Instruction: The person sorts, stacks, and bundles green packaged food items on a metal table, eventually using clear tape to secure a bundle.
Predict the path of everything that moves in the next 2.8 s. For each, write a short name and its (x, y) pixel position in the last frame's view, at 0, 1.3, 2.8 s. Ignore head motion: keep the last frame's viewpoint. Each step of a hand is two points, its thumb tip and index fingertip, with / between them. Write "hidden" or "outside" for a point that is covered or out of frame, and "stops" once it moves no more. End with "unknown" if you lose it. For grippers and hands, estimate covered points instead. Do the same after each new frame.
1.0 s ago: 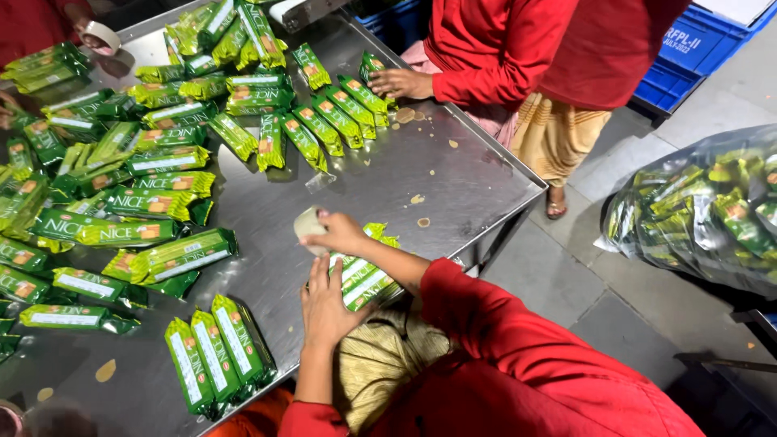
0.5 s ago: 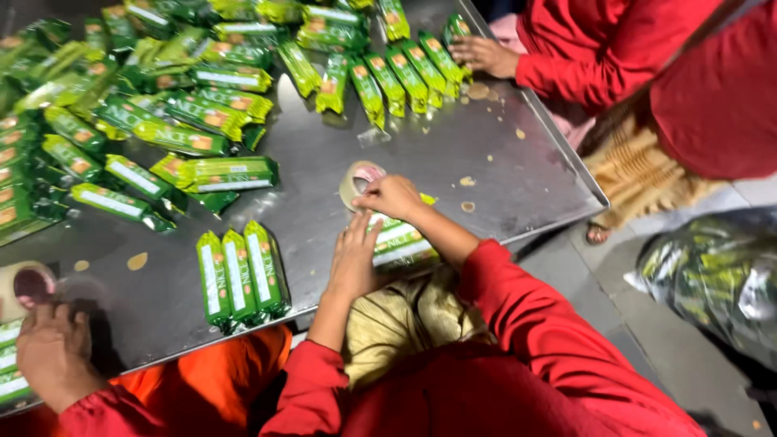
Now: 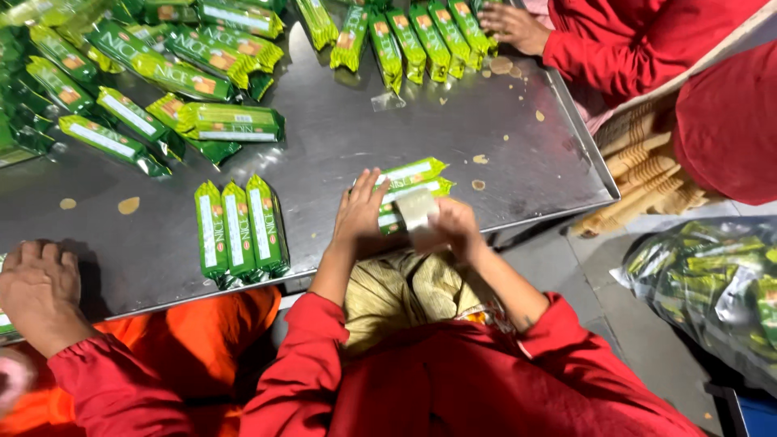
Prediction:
roll of clear tape: (418, 215) (426, 273) (397, 275)
bundle of green biscuit packets: (403, 198) (392, 183) hidden
left hand: (405, 234)/(386, 179) (409, 223)/(380, 164) (284, 220)/(237, 192)
right hand: (446, 213)/(426, 211) (424, 235)/(421, 228) (483, 186)/(482, 178)

